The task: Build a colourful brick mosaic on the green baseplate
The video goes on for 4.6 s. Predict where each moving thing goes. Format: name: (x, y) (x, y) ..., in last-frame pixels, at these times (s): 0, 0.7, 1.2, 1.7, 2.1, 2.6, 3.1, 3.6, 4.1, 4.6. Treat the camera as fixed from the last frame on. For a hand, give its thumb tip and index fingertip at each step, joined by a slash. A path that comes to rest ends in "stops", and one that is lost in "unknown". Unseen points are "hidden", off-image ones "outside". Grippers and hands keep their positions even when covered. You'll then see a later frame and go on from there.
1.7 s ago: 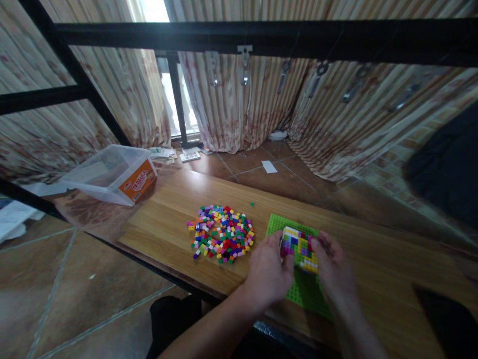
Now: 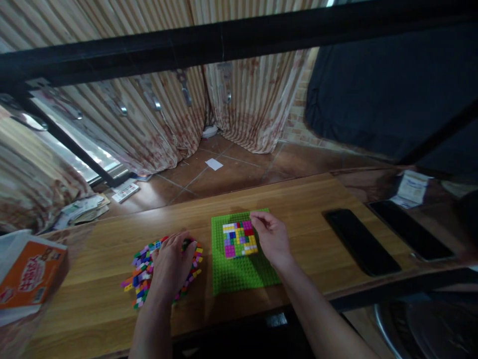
left hand: (193, 244)/(193, 237) (147, 242)/(149, 237) (128, 252)/(133, 248) (120, 257)/(127, 252) (121, 257)/(127, 252) unknown
right hand: (253, 218)/(248, 216) (201, 278)/(192, 283) (201, 275)/(193, 275) (198, 272)/(192, 273) stops

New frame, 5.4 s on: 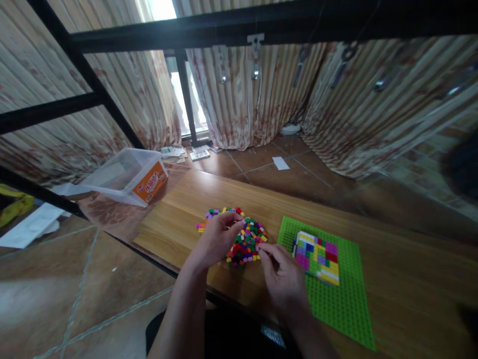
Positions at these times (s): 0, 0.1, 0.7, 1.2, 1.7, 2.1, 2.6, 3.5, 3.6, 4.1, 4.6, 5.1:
small dark green brick: (245, 222) (256, 231) (276, 246) (250, 241) (249, 241) (249, 241) (247, 244) hidden hidden hidden hidden hidden
pink and orange brick piece: (201, 227) (201, 227) (201, 227) (201, 227) (201, 227) (201, 227) (201, 227) (199, 221) (211, 225) (256, 239) (262, 241) (264, 237)
left hand: (247, 222)/(248, 227) (260, 233)/(260, 237) (273, 246)/(278, 256) (226, 231)/(225, 235) (211, 231)/(204, 231) (216, 232)/(218, 230) (243, 248)/(250, 251) (202, 224)/(204, 223) (215, 229)/(217, 227) (260, 243)/(260, 242) (265, 241)/(263, 247) (266, 238)/(266, 242)
right hand: (264, 253)/(257, 248) (271, 249)/(265, 240) (279, 246)/(274, 246) (251, 246)/(247, 242) (251, 245)/(247, 240) (251, 245)/(246, 241) (249, 246)/(245, 241) (253, 245)/(249, 239) (253, 244)/(249, 238) (263, 238)/(258, 238) (263, 239)/(262, 239) (273, 234)/(266, 237)

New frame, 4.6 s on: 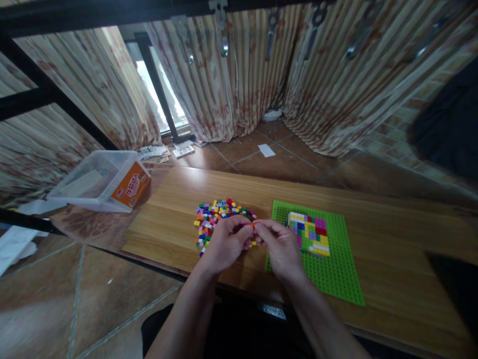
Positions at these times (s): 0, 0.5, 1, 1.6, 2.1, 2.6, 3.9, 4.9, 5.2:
left hand: (257, 227)/(256, 233) (258, 224)/(259, 227) (263, 228)/(256, 234) (230, 223)/(228, 227) (223, 231)/(225, 233) (218, 236)/(227, 229) (215, 229)/(220, 225) (203, 213)/(209, 209) (205, 214)/(209, 212)
right hand: (255, 225)/(254, 225) (264, 219)/(258, 223) (257, 224)/(255, 226) (260, 223)/(260, 224) (254, 221)/(252, 216) (254, 220)/(248, 215) (258, 221)/(251, 222) (255, 224)/(252, 223) (255, 225)/(252, 224)

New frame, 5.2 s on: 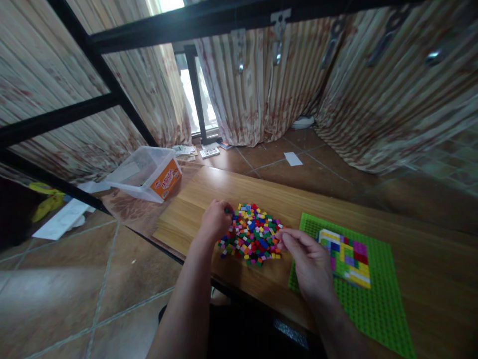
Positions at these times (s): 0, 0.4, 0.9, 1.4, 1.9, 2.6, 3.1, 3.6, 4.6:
small yellow brick: hidden hidden hidden hidden (285, 231) (291, 231) (278, 237) (274, 236) hidden
left hand: (229, 215)/(233, 213) (248, 218)/(250, 219) (248, 220)/(251, 216) (253, 211)/(259, 211) (288, 234)/(286, 233) (296, 236)/(290, 242) (278, 220)/(276, 220) (251, 229)/(254, 223) (285, 243)/(284, 249)
right hand: (284, 236)/(279, 233) (283, 234)/(278, 232) (284, 233)/(277, 233) (288, 234)/(282, 233) (293, 231)/(286, 226) (293, 232)/(288, 232) (282, 240)/(275, 240) (277, 240)/(273, 239) (284, 235)/(280, 239)

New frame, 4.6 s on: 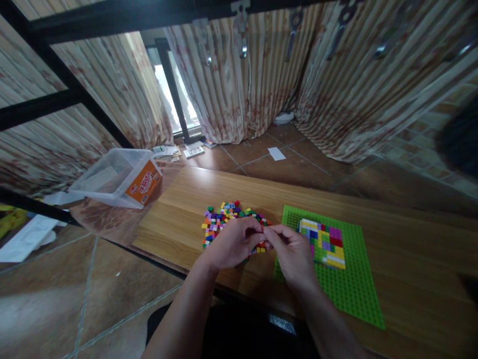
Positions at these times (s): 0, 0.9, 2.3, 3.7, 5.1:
left hand: (266, 237)/(266, 243) (243, 212)/(247, 208) (241, 226)/(242, 228) (236, 227)/(247, 231) (243, 226)/(251, 225)
right hand: (265, 229)/(262, 234) (266, 232)/(258, 230) (255, 234)/(252, 232) (260, 235)/(254, 230) (263, 238)/(255, 232)

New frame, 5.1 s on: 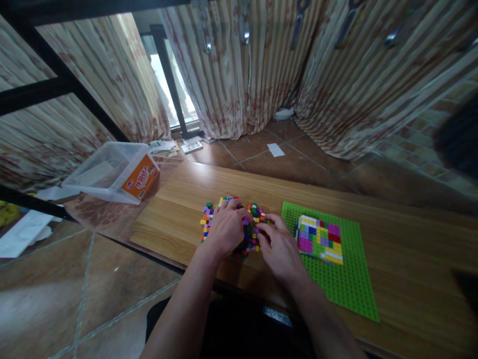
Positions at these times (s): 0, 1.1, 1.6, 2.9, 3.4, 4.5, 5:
small purple brick: hidden (262, 221) (261, 223) (262, 229) (257, 229) (258, 225) (261, 225)
left hand: (241, 222)/(250, 221) (267, 220)/(264, 223) (244, 217)/(249, 219) (244, 226)/(255, 227) (245, 228)/(252, 233) (256, 225)/(263, 227) (261, 221)/(260, 221)
right hand: (262, 234)/(254, 228) (262, 224)/(259, 223) (263, 225)/(257, 221) (266, 235)/(259, 230) (264, 237)/(255, 231) (261, 223)/(255, 224) (262, 226)/(259, 224)

